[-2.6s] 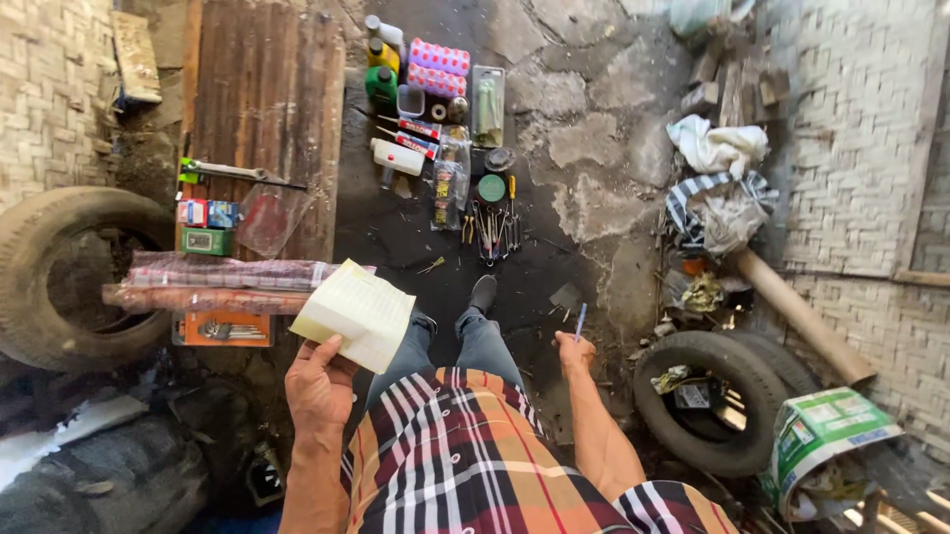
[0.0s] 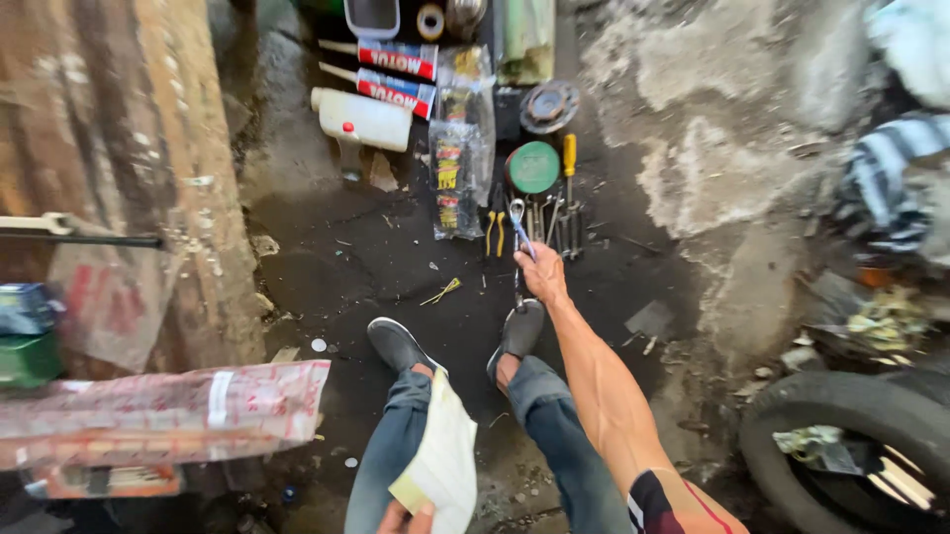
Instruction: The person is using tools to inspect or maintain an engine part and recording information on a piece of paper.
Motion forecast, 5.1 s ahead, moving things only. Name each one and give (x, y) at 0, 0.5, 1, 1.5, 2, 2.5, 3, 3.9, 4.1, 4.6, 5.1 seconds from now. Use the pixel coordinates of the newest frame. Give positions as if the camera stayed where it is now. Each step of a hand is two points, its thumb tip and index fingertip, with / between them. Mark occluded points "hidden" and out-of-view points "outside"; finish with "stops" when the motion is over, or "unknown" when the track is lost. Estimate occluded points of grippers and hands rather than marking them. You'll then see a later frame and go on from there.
pale yellow sheet of paper: (441, 457) (420, 515) outside hidden hidden outside hidden hidden hidden hidden hidden
blue ballpoint pen: (525, 242) (628, 299) outside hidden hidden hidden hidden hidden hidden hidden hidden
left hand: (425, 504)/(419, 487) outside/(392, 525) outside unknown
right hand: (517, 253)/(523, 248) (597, 315)/(591, 301) outside unknown

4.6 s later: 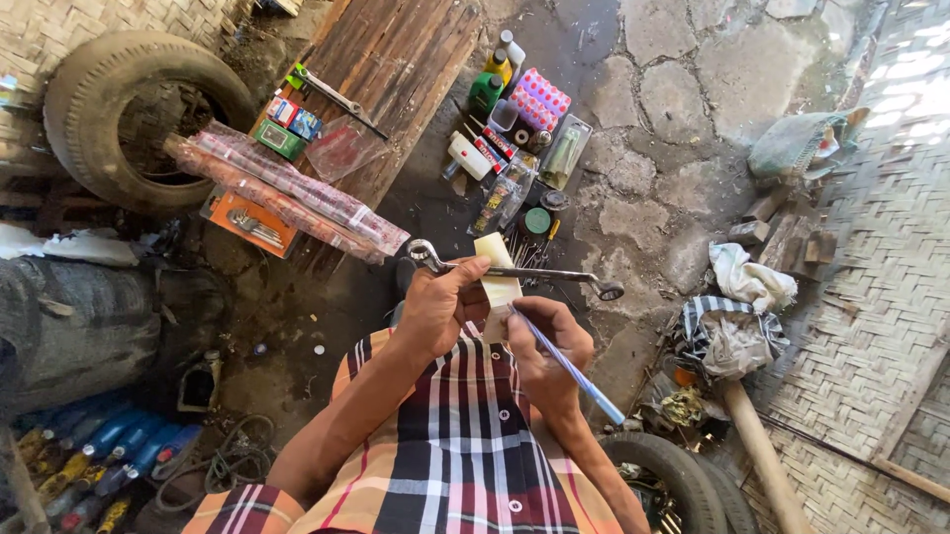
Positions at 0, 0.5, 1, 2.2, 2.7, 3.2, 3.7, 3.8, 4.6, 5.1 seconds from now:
pale yellow sheet of paper: (497, 286) (502, 289) (499, 295) (499, 302) (495, 303) (496, 304) (481, 283) (482, 273) (577, 222) (551, 240)
blue ballpoint pen: (567, 365) (586, 355) (580, 358) (585, 365) (581, 359) (582, 365) (600, 380) (574, 350) (626, 324) (609, 341)
long double-ended ring wrench: (514, 271) (515, 275) (516, 284) (518, 289) (518, 290) (518, 293) (499, 276) (505, 267) (486, 297) (484, 328)
left hand: (478, 262)/(487, 263) (478, 265)/(486, 268) (480, 271)/(482, 278) (482, 277)/(487, 279) (476, 277)/(482, 280) (477, 280)/(483, 285) (456, 271)/(470, 269) (453, 267)/(472, 263) (414, 237)/(470, 253) (460, 256)/(491, 264)
right hand: (520, 317)/(521, 303) (519, 317)/(514, 306) (521, 319)/(516, 311) (523, 318)/(520, 307) (524, 320)/(519, 311) (521, 326)/(515, 317) (564, 329)/(548, 325) (561, 315)/(528, 320) (584, 277)/(585, 269) (562, 292)/(568, 277)

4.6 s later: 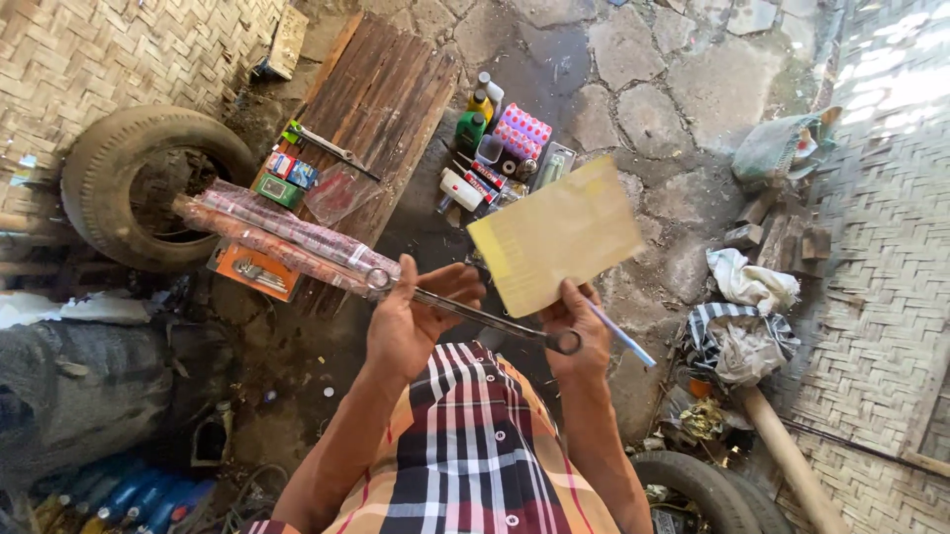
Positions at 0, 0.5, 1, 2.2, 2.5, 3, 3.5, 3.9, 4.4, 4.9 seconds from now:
pale yellow sheet of paper: (557, 236) (532, 254) (515, 275) (496, 264) (493, 269) (494, 266) (491, 267) (490, 268) (490, 281) (489, 276)
blue ballpoint pen: (615, 329) (597, 346) (589, 356) (559, 338) (559, 336) (555, 335) (557, 333) (556, 331) (523, 314) (501, 322)
long double-ended ring wrench: (473, 313) (476, 344) (465, 332) stops
left hand: (400, 262)/(455, 273) (447, 277)/(478, 282) (485, 309)/(487, 301) stops
right hand: (569, 287)/(569, 280) (547, 302)/(552, 288) (552, 313)/(551, 302) (509, 308)/(502, 300) (511, 307)/(506, 298) (507, 302)/(501, 294) (507, 303)/(500, 297) (507, 302)/(501, 293) (525, 296)/(517, 286) (500, 310)/(498, 283)

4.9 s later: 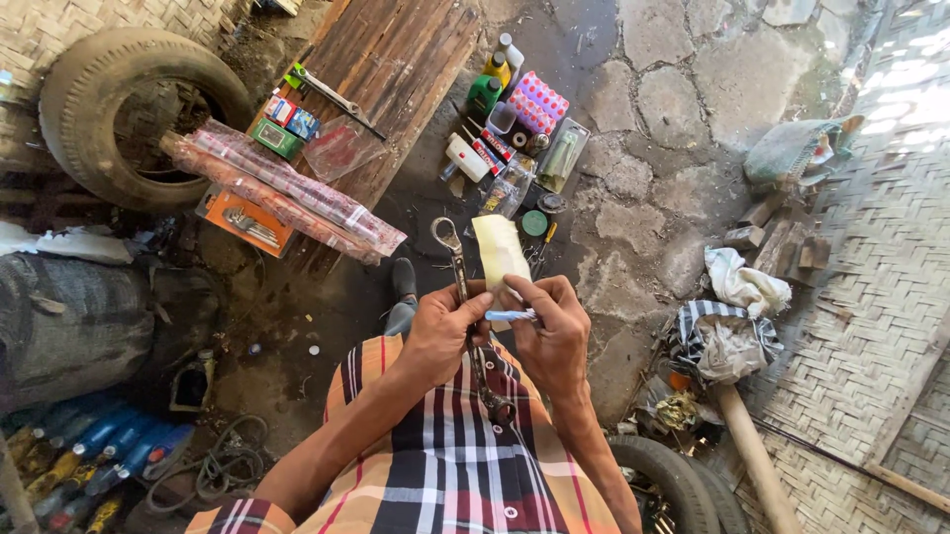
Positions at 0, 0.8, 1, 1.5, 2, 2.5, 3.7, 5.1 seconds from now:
pale yellow sheet of paper: (502, 264) (499, 265) (497, 266) (514, 278) (521, 309) (522, 312) (517, 296) (498, 255)
blue ballpoint pen: (511, 314) (523, 293) (540, 278) (500, 245) (449, 265) (444, 272) (453, 252) (448, 341)
left hand: (486, 294)/(499, 293) (493, 299)/(502, 296) (493, 299)/(500, 295) (501, 300)/(504, 303) (503, 302)/(504, 305) (503, 302)/(503, 306) (497, 299)/(501, 301) (493, 299)/(500, 305)
right hand: (510, 302)/(512, 274) (503, 291)/(513, 283) (507, 291)/(512, 289) (503, 276)/(507, 267) (487, 284)/(481, 267) (482, 286)/(479, 271) (472, 286)/(469, 271) (450, 374)/(467, 281)

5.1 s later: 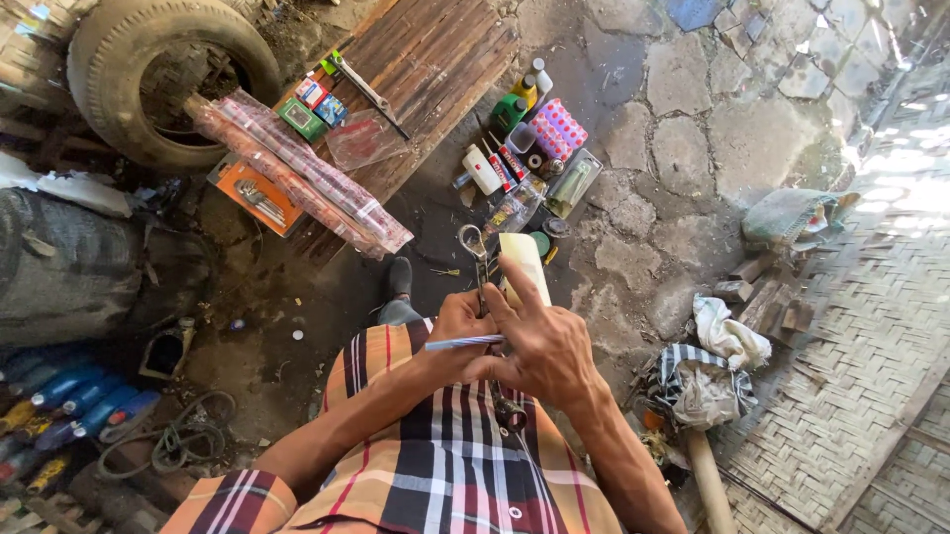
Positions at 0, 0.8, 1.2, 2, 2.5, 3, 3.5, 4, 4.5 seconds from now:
pale yellow sheet of paper: (521, 268) (521, 268) (518, 264) (487, 245) (478, 246) (443, 213) (315, 201) (290, 293) (290, 315)
blue ballpoint pen: (466, 343) (469, 348) (474, 346) (522, 322) (503, 320) (526, 331) (543, 300) (532, 225) (495, 159)
long double-ended ring wrench: (490, 326) (488, 327) (488, 326) (466, 298) (452, 298) (463, 306) (493, 282) (496, 215) (463, 160)
left hand: (510, 310)/(514, 317) (506, 313)/(520, 309) (505, 311)/(513, 314) (480, 270)/(478, 256) (480, 268)/(479, 258) (448, 231)/(439, 212) (338, 223)/(332, 211) (313, 302)/(307, 291) (318, 331)/(313, 325)
right hand: (464, 375)/(492, 287) (465, 378)/(487, 297) (466, 367)/(488, 298) (495, 340)/(492, 340) (467, 356)/(459, 349) (492, 370)/(482, 358) (510, 339)/(501, 326) (509, 266)/(501, 258) (485, 202)/(482, 197)

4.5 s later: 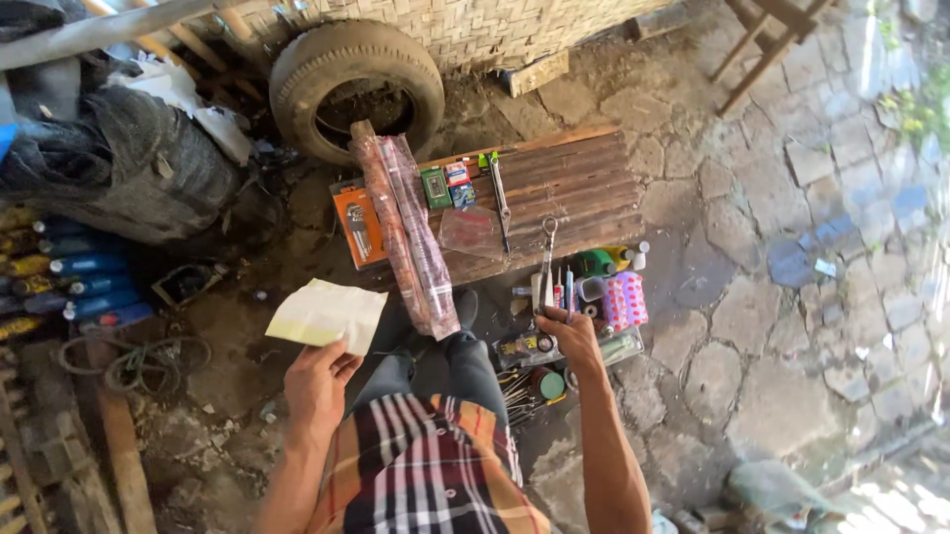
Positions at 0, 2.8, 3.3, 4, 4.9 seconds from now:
pale yellow sheet of paper: (328, 316) hidden hidden (391, 300) (454, 317)
blue ballpoint pen: (570, 294) (538, 185) (549, 196) (579, 348) (543, 374)
long double-ended ring wrench: (545, 276) (529, 163) stops
right hand: (539, 322)/(539, 314) (526, 199)/(528, 197) (539, 202)/(540, 205) (567, 346)/(562, 360) (488, 353)/(459, 360)

